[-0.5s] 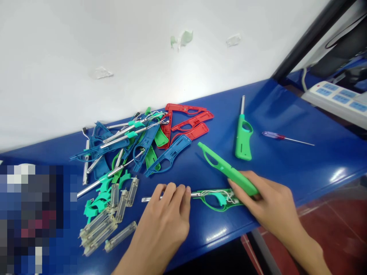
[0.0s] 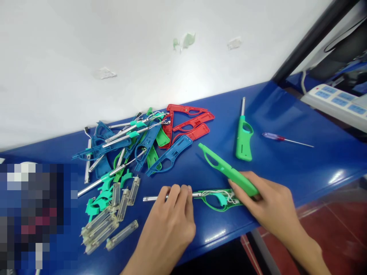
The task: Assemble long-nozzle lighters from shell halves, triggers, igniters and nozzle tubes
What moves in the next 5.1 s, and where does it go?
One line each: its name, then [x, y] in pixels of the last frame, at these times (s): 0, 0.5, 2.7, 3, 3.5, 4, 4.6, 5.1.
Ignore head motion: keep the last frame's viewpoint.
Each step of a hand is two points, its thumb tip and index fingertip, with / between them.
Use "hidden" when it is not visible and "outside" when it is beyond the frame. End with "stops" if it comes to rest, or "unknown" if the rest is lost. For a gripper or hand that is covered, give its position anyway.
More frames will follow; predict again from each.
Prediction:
green lighter shell half: [229, 171] [271, 152] [240, 221] [235, 200] [233, 198] [233, 198] [233, 198] [229, 197]
right hand: [232, 182]/[233, 180] [267, 171]/[264, 162] [259, 230]/[248, 203] [252, 210]/[244, 188] [252, 207]/[242, 186] [253, 207]/[242, 187] [250, 205]/[240, 184] [248, 203]/[239, 182]

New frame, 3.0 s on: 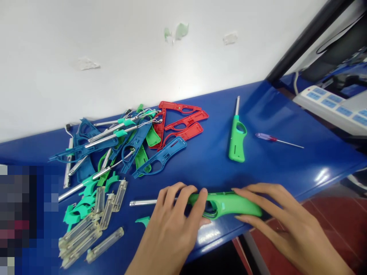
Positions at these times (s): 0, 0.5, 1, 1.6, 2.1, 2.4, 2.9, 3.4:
green lighter shell half: [227, 205] [225, 202] [225, 202] [225, 202] [221, 201] [220, 201] [218, 206] [217, 206]
left hand: [204, 213]/[207, 191] [206, 214]/[209, 190] [208, 213]/[210, 193] [203, 210]/[208, 193] [200, 211]/[205, 190] [187, 211]/[202, 193] [180, 213]/[202, 198] [189, 210]/[202, 193]
right hand: [244, 215]/[236, 192] [243, 211]/[234, 190] [244, 211]/[235, 190] [242, 209]/[232, 187] [240, 206]/[231, 185] [240, 205]/[232, 188] [240, 207]/[229, 197] [237, 210]/[229, 199]

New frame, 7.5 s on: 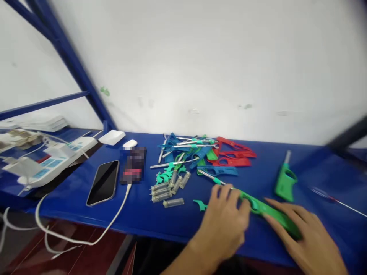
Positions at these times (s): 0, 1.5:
green lighter shell half: [264, 209] [261, 216]
green lighter body with metal nozzle tube: [255, 207] [250, 213]
left hand: [240, 215]/[246, 201] [230, 202]/[231, 199]

